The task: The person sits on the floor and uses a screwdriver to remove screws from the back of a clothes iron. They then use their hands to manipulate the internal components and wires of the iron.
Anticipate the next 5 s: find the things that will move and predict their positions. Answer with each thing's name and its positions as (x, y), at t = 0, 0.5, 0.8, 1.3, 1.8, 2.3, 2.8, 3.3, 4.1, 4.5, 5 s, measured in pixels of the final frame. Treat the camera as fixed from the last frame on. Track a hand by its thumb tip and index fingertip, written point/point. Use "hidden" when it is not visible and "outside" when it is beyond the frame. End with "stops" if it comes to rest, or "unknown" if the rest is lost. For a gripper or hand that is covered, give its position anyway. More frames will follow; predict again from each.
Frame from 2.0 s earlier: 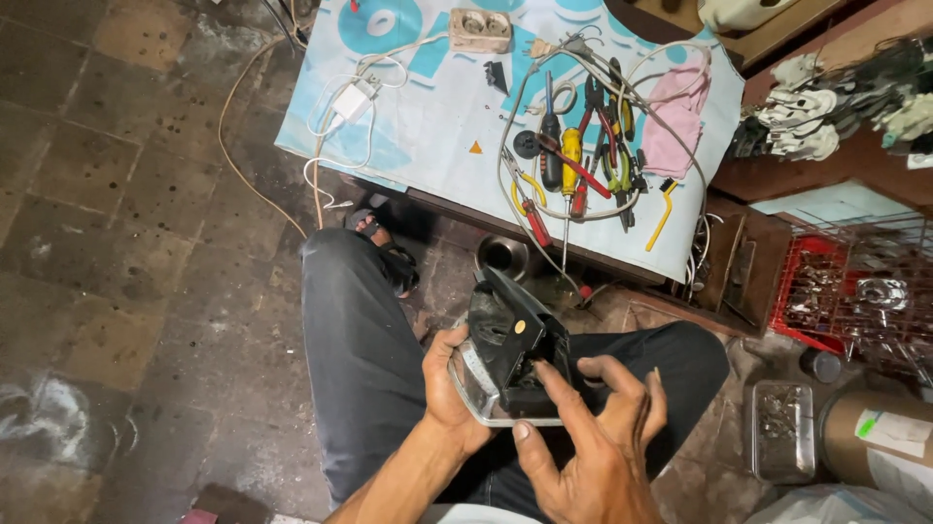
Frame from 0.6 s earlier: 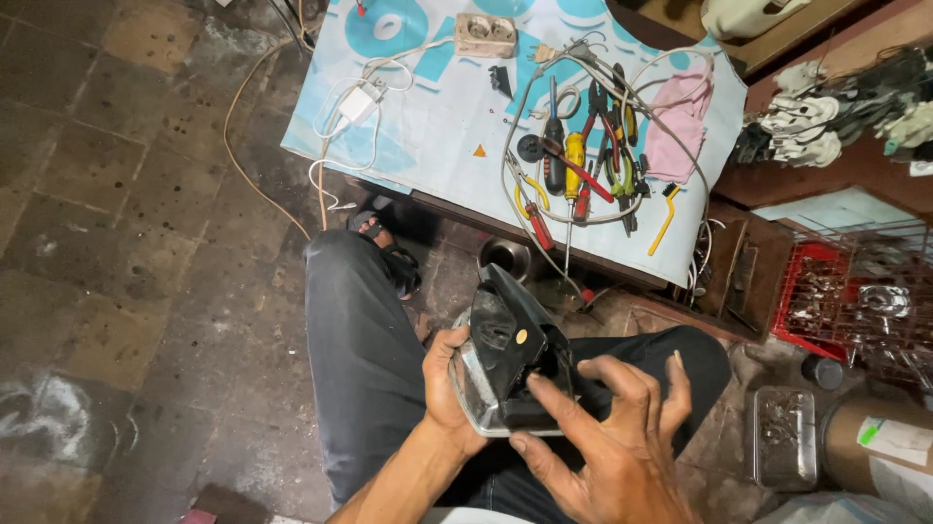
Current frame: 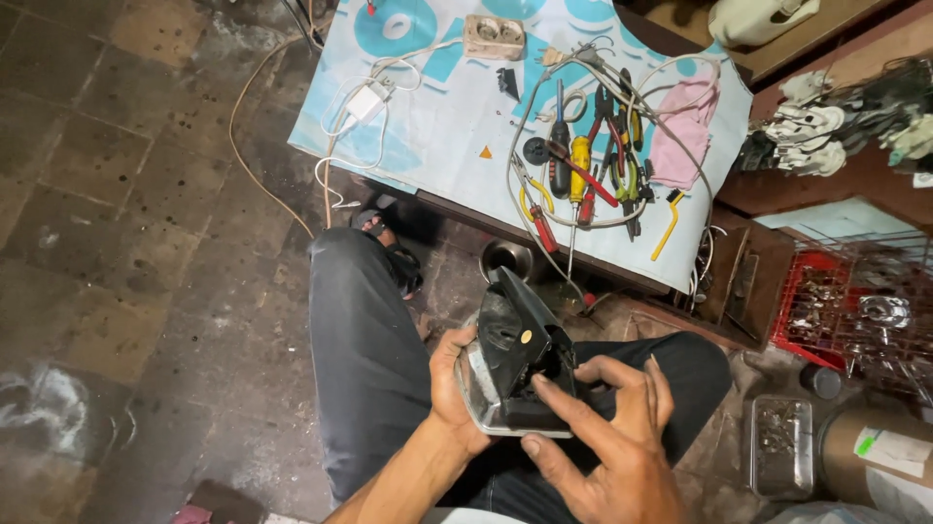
black clothes iron: (513, 360) (518, 361) (514, 354) (502, 352) (499, 350) (496, 352) (485, 351) (483, 352) (487, 351) stops
left hand: (475, 326)/(513, 328) (477, 327)/(516, 327) (465, 326)/(508, 322) (432, 337)/(474, 290) (426, 338)/(473, 288) (432, 330)/(488, 293) (429, 327)/(488, 292) (426, 335)/(474, 288) (428, 333)/(477, 287) (428, 333)/(479, 288) (437, 327)/(492, 295)
right hand: (532, 437)/(540, 381) (542, 431)/(553, 391) (533, 434)/(547, 384) (500, 441)/(525, 389) (492, 438)/(514, 378) (501, 433)/(508, 373) (605, 455)/(640, 447) (596, 437)/(618, 408) (593, 427)/(606, 402) (591, 446)/(608, 409) (569, 387)/(596, 392)

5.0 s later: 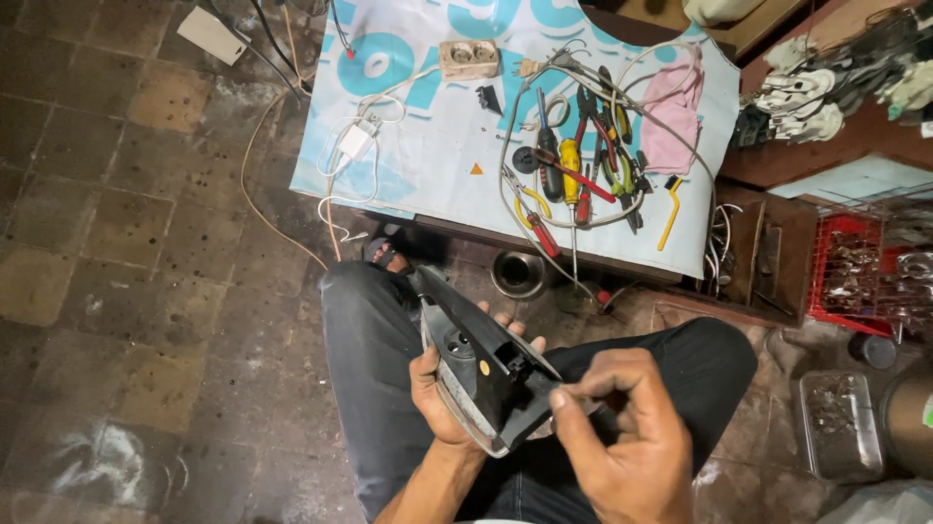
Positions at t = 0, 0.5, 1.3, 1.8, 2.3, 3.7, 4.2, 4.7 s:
black clothes iron: (483, 367) (489, 364) (476, 336) (447, 227) (431, 165) stops
thick dark grey power cable: (268, 61) (268, 61) (268, 61) (268, 61) (268, 61) outside outside (83, 4)
left hand: (436, 348)/(485, 310) (443, 338)/(498, 315) (430, 314)/(481, 282) (409, 221)/(429, 201) (412, 145)/(395, 154) outside (270, 40)/(290, 65) (350, 202)/(369, 203)
right hand: (561, 392)/(587, 394) (546, 372)/(561, 367) (538, 357)/(536, 325) (492, 272)/(500, 237) (466, 205)/(474, 188) unknown

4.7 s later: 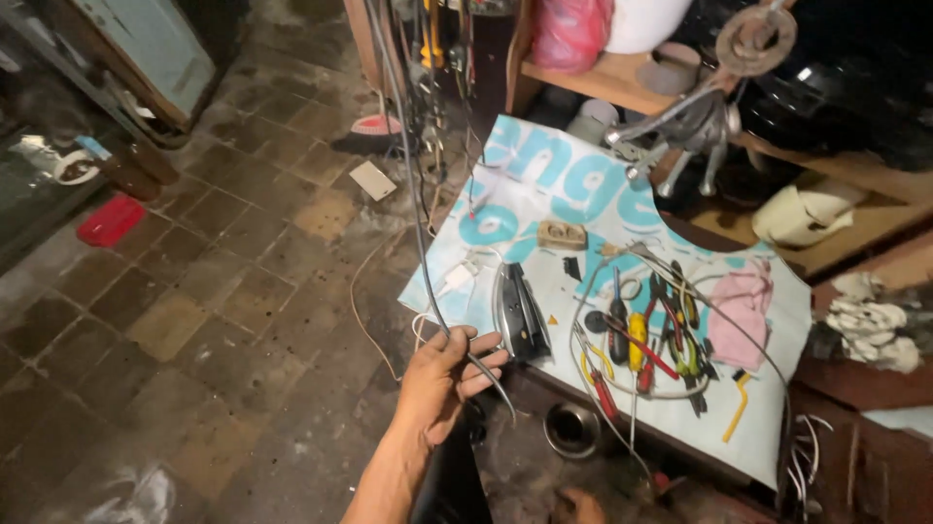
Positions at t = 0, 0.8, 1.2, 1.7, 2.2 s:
thick dark grey power cable: (418, 226) (456, 289) (476, 309) (474, 322) (462, 324)
left hand: (463, 331)/(474, 334) (544, 491)/(511, 494) (533, 501)/outside (532, 493)/outside (532, 486)/(521, 520)
right hand: (556, 505)/(557, 489) outside (546, 523)/outside (558, 506)/(545, 510) (565, 498)/(549, 501)

